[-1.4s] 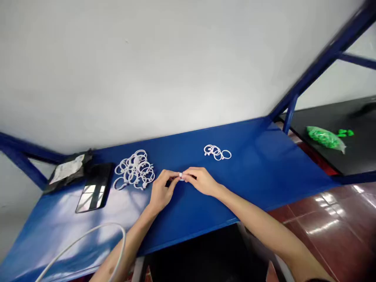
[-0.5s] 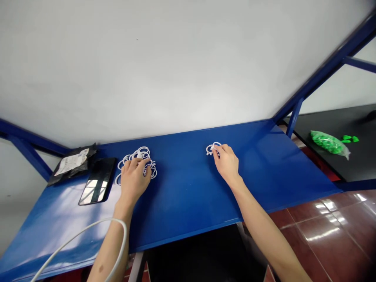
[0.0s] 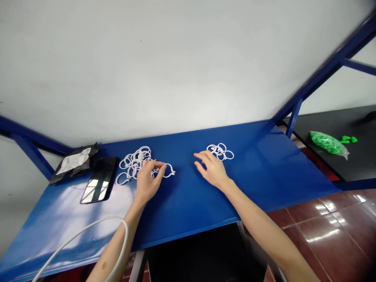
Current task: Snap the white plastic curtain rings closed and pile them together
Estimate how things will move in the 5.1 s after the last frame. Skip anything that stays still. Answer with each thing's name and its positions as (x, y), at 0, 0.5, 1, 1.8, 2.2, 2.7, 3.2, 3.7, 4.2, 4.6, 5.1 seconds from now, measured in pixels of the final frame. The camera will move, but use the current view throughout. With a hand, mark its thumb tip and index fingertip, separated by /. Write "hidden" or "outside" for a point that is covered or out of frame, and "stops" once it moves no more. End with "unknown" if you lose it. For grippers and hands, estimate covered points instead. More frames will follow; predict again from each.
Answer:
white plastic curtain ring: (167, 170) (188, 176) (185, 174) (184, 175) (214, 149) (212, 145) (210, 142) stops
white plastic curtain ring: hidden hidden hidden hidden hidden (162, 163) (181, 174) (183, 176) (184, 178) (190, 165) (213, 151)
white plastic curtain ring: hidden hidden hidden hidden hidden hidden (158, 175) (158, 175) (158, 175) (165, 172) (173, 170)
left hand: (164, 165)/(164, 166) (180, 173)/(183, 172) (182, 174)/(183, 174) (181, 176)/(185, 177) (160, 168)/(158, 162) (165, 168)/(167, 163) (181, 174)/(180, 171) (181, 174)/(183, 174) (181, 177)/(183, 180) (178, 172)/(178, 169) (175, 175)/(177, 173)
right hand: (196, 161)/(193, 155) (188, 172)/(183, 171) (187, 174)/(182, 172) (186, 176)/(186, 178) (212, 150)/(212, 150) (196, 162)/(194, 156) (186, 173)/(183, 174) (186, 174)/(183, 175) (185, 178)/(184, 181) (189, 170)/(189, 171) (210, 152)/(209, 149)

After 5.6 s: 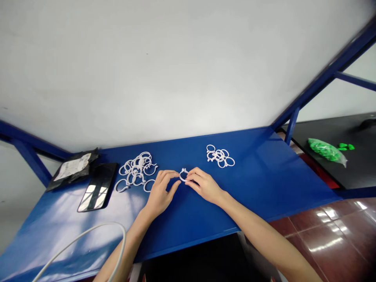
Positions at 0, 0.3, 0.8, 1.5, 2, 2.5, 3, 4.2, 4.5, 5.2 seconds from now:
white plastic curtain ring: (184, 175) (182, 179) (182, 180) (184, 184) (192, 169) (214, 158) hidden hidden hidden hidden
white plastic curtain ring: hidden hidden hidden hidden hidden (159, 169) (183, 182) (184, 183) (186, 175) hidden
white plastic curtain ring: (149, 186) (149, 186) (149, 186) (149, 186) (149, 186) (149, 186) (149, 186) (149, 186) (149, 186) (174, 182)
left hand: (178, 180)/(179, 177) (176, 177)/(178, 175) (178, 178)/(178, 176) (182, 183)/(183, 186) (168, 172)/(170, 167) (160, 173)/(162, 169) (182, 182)/(184, 183) (179, 184)/(185, 187) (177, 180)/(182, 174) (172, 187)/(174, 188)
right hand: (187, 182)/(185, 182) (184, 187)/(184, 188) (186, 183)/(183, 176) (186, 184)/(184, 185) (191, 174)/(191, 174) (212, 157)/(211, 154) (189, 179)/(185, 179) (186, 184)/(185, 185) (188, 178)/(187, 178) (199, 168)/(194, 164)

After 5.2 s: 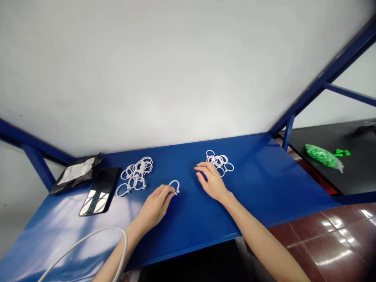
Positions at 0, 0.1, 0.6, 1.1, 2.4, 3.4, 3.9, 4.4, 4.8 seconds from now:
white plastic curtain ring: (174, 186) (184, 181) (186, 186) (184, 188) (215, 161) hidden hidden hidden hidden
left hand: (172, 192)/(174, 193) (181, 185)/(182, 187) (184, 184)/(185, 184) (183, 188)/(183, 191) (149, 174)/(150, 170) (180, 185)/(182, 185) (176, 185)/(183, 178) (175, 180)/(175, 175) (183, 186)/(185, 184)
right hand: (199, 172)/(193, 169) (192, 180)/(186, 174) (188, 183)/(185, 185) (188, 188)/(183, 190) (214, 161)/(216, 158) (185, 186)/(182, 185) (186, 183)/(184, 183) (189, 180)/(187, 180) (187, 185)/(183, 187)

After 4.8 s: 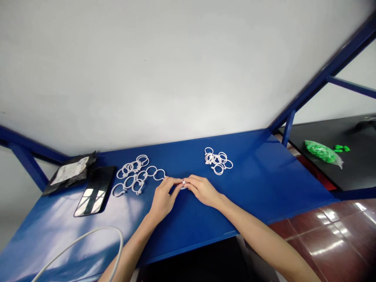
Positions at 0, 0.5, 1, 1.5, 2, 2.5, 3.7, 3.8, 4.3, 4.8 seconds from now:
white plastic curtain ring: (184, 184) (183, 188) (215, 156) hidden hidden hidden hidden hidden hidden hidden
white plastic curtain ring: (159, 175) (159, 175) (161, 174) (181, 182) (183, 184) (184, 185) hidden hidden hidden hidden
left hand: (182, 184)/(183, 183) (179, 188)/(184, 193) (159, 180)/(163, 171) (180, 185)/(182, 183) (182, 184)/(184, 185) (183, 187)/(185, 187) (177, 185)/(184, 186) (176, 186)/(185, 188) (176, 181)/(179, 177) (180, 182)/(181, 183)
right hand: (185, 184)/(181, 185) (185, 188)/(184, 192) (214, 157)/(211, 154) (188, 182)/(182, 179) (186, 183)/(182, 184) (185, 186)/(184, 188) (187, 182)/(183, 180) (188, 180)/(187, 184) (185, 184)/(186, 185) (186, 182)/(187, 182)

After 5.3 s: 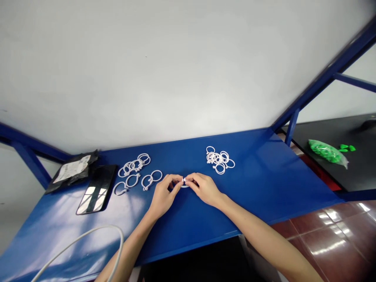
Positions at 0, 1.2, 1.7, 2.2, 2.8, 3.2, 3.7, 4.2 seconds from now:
white plastic curtain ring: (184, 183) (209, 158) hidden hidden hidden hidden hidden hidden
white plastic curtain ring: (147, 181) hidden (171, 173) (184, 185) (183, 183) (184, 185) (183, 187) (197, 167)
left hand: (181, 182)/(182, 180) (168, 175)/(167, 170) (169, 175)/(170, 177) (183, 184)/(181, 189) (180, 182)/(180, 179) (182, 184)/(182, 182) (182, 185)/(182, 191) (169, 175)/(166, 169)
right hand: (186, 181)/(185, 181) (207, 160)/(206, 161) (195, 171)/(193, 166) (190, 185)/(183, 183) (186, 184)/(183, 180) (185, 183)/(182, 184) (185, 187)/(184, 192) (194, 171)/(194, 171)

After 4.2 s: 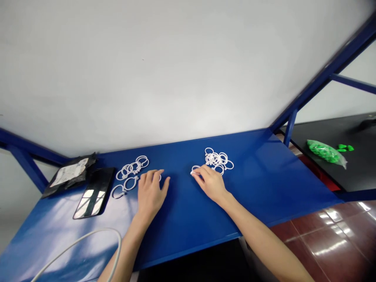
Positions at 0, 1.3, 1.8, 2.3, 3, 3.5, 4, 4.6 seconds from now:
white plastic curtain ring: (196, 169) (197, 155) stops
white plastic curtain ring: (157, 178) (180, 183) (182, 183) (182, 188) (197, 171) (202, 173) (207, 175) (207, 175)
white plastic curtain ring: (130, 183) (130, 183) (130, 183) (130, 183) hidden hidden (183, 179) (187, 184)
left hand: (168, 177)/(165, 171) (181, 187)/(182, 182) (178, 183)/(179, 182) (180, 186)/(182, 188) (151, 170)/(146, 164) (143, 168)/(141, 167) (179, 184)/(182, 184) (181, 187)/(184, 185)
right hand: (193, 173)/(193, 173) (185, 184)/(183, 185) (187, 182)/(182, 179) (185, 186)/(183, 191) (194, 173)/(194, 174) (196, 172)/(196, 170) (184, 187)/(183, 185) (184, 190)/(181, 173)

